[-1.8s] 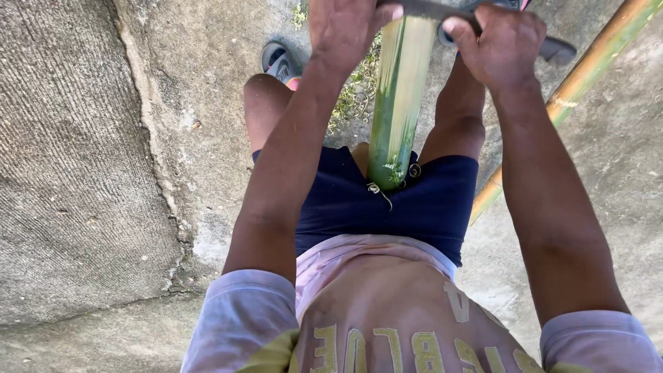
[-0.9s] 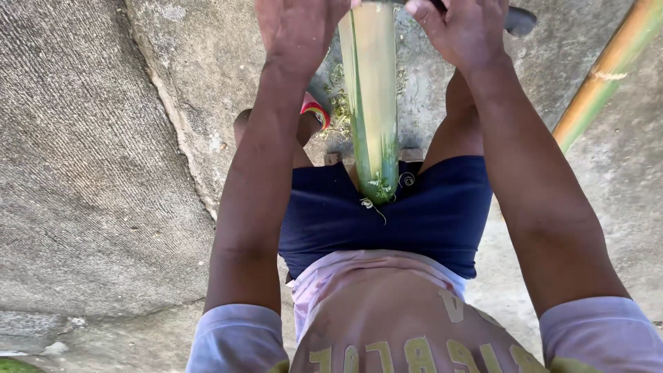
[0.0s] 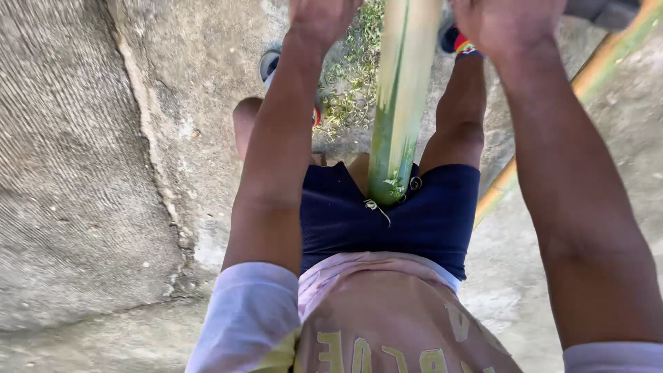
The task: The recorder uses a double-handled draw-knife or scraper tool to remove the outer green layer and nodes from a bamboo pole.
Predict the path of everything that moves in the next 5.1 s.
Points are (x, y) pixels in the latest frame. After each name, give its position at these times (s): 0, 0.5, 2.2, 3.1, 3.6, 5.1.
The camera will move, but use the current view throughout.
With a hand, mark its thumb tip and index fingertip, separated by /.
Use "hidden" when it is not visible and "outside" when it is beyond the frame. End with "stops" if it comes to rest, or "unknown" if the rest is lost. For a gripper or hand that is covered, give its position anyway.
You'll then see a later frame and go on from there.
dark metal scraping knife: (431, 84) (454, 24) outside (441, 111) outside (467, 20)

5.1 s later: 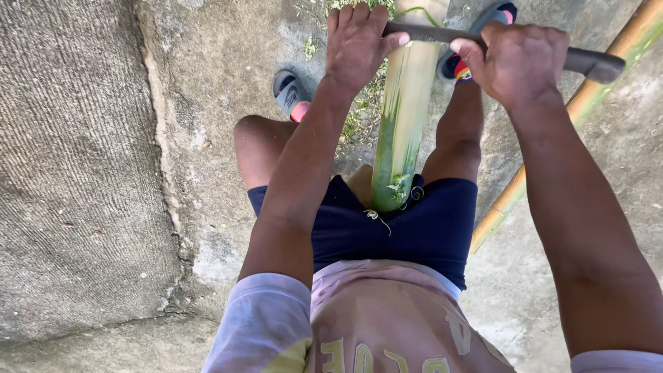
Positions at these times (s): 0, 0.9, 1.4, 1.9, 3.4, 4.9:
dark metal scraping knife: (471, 39) (465, 48) (449, 79) (452, 183) (483, 19) outside
left hand: (409, 39)/(383, 16) (400, 48)/(373, 40) (391, 82)/(365, 63) (404, 179)/(382, 162) (417, 15)/(390, 14) outside
right hand: (469, 54)/(494, 55) (457, 61)/(490, 68) (437, 89)/(468, 93) (443, 190)/(462, 190) (469, 27)/(494, 29) outside/(517, 6)

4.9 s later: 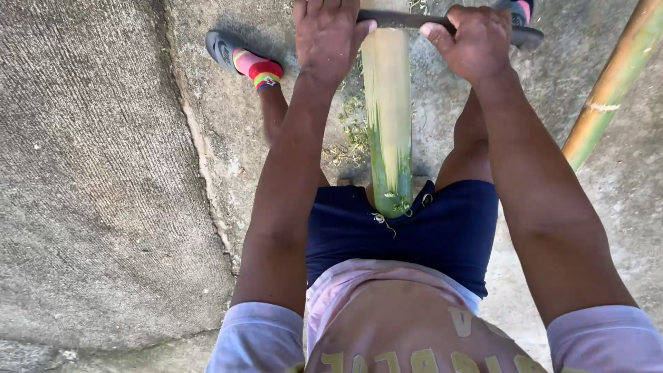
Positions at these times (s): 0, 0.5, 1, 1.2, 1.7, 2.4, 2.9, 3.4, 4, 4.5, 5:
dark metal scraping knife: (420, 21) (415, 150) (419, 175) (422, 125) (426, 29) (419, 148) (418, 208) (438, 51) (425, 110) (413, 232) (422, 83)
left hand: (373, 30)/(355, 9) (369, 153)/(349, 146) (370, 173)/(352, 163) (367, 127)/(349, 119) (365, 39)/(348, 37) (369, 146)/(353, 136) (373, 204)/(354, 190) (377, 64)/(356, 57) (370, 115)/(354, 106) (367, 225)/(353, 213) (365, 95)/(345, 78)
right hand: (431, 35)/(456, 37) (409, 157)/(440, 159) (410, 181)/(439, 181) (409, 134)/(440, 132) (413, 43)/(447, 39) (408, 155)/(441, 154) (405, 211)/(437, 214) (433, 66)/(470, 63) (413, 120)/(449, 124) (402, 234)/(434, 237) (421, 97)/(454, 96)

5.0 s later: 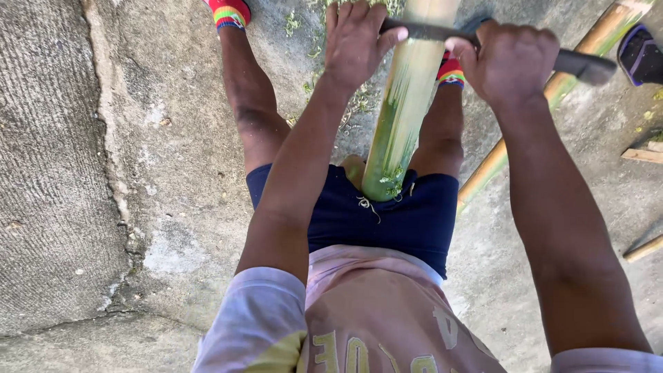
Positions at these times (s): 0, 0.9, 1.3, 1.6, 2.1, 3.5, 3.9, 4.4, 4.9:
dark metal scraping knife: (464, 37) (413, 189) (448, 56) (444, 67) (423, 160) (433, 162) (427, 163) (434, 73) (417, 166)
left hand: (407, 37)/(383, 16) (369, 181)/(349, 170) (395, 52)/(368, 43) (390, 63)/(365, 54) (373, 151)/(352, 145) (382, 156)/(358, 147) (382, 155)/(358, 145) (378, 71)/(353, 61) (366, 161)/(347, 151)
right hand: (457, 52)/(483, 59) (405, 190)/(432, 195) (434, 65)/(465, 81) (430, 74)/(460, 82) (409, 164)/(433, 168) (419, 167)/(442, 172) (416, 166)/(438, 171) (415, 78)/(448, 81) (404, 170)/(427, 174)

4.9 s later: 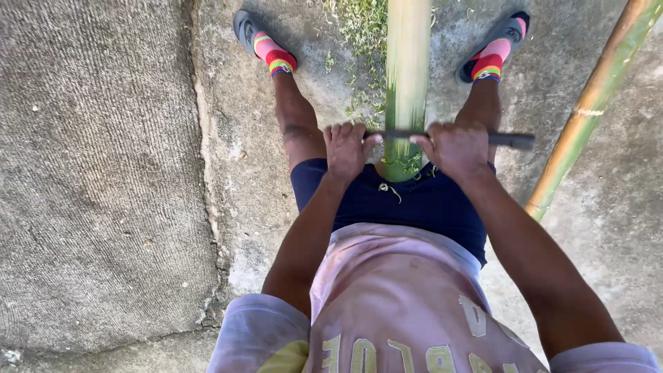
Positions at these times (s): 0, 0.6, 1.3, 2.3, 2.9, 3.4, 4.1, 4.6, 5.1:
dark metal scraping knife: (427, 136) (429, 58) (429, 142) (419, 139) (426, 97) (424, 109) (427, 73) (433, 129) (430, 113)
left hand: (379, 139)/(364, 135) (385, 62)/(364, 54) (386, 141)/(369, 136) (380, 146)/(364, 143) (385, 105)/(367, 103) (385, 115)/(370, 108) (388, 77)/(369, 70) (392, 133)/(377, 127) (394, 117)/(381, 109)
right hand: (411, 140)/(438, 141) (418, 67)/(449, 71) (419, 146)/(444, 150) (414, 143)/(430, 142) (417, 105)/(438, 108) (421, 116)/(440, 119) (425, 81)/(450, 88) (429, 135)/(450, 137) (429, 119)/(451, 122)

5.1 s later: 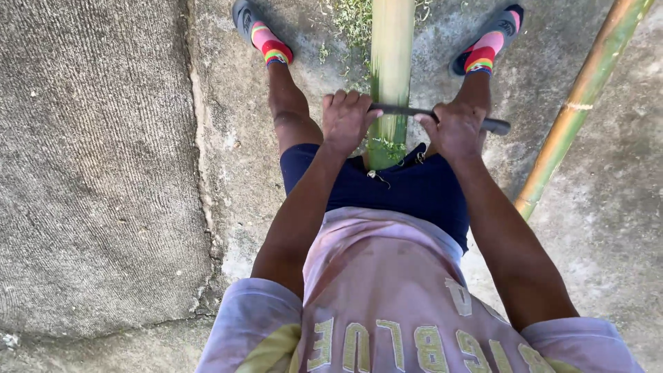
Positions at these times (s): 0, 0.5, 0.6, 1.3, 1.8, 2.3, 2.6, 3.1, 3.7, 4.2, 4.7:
dark metal scraping knife: (416, 113) (420, 122) (418, 129) (415, 148) (414, 148) (416, 146) (414, 114) (417, 103) (423, 98) (420, 158) (425, 70)
left hand: (381, 115)/(370, 107) (380, 126)/(367, 118) (380, 129)/(368, 123) (376, 144)/(364, 137) (376, 143)/(364, 135) (375, 139)/(364, 131) (375, 117)/(362, 111) (372, 107)/(357, 103) (380, 100)/(366, 97) (376, 153)/(362, 146) (373, 78)/(358, 75)
right hand: (415, 119)/(437, 123) (415, 130)/(436, 133) (416, 134)/(436, 138) (415, 149)/(435, 152) (411, 149)/(434, 152) (412, 146)/(435, 151) (408, 124)/(432, 129) (406, 114)/(432, 116) (418, 105)/(443, 106) (413, 159)/(438, 162) (408, 77)/(440, 83)

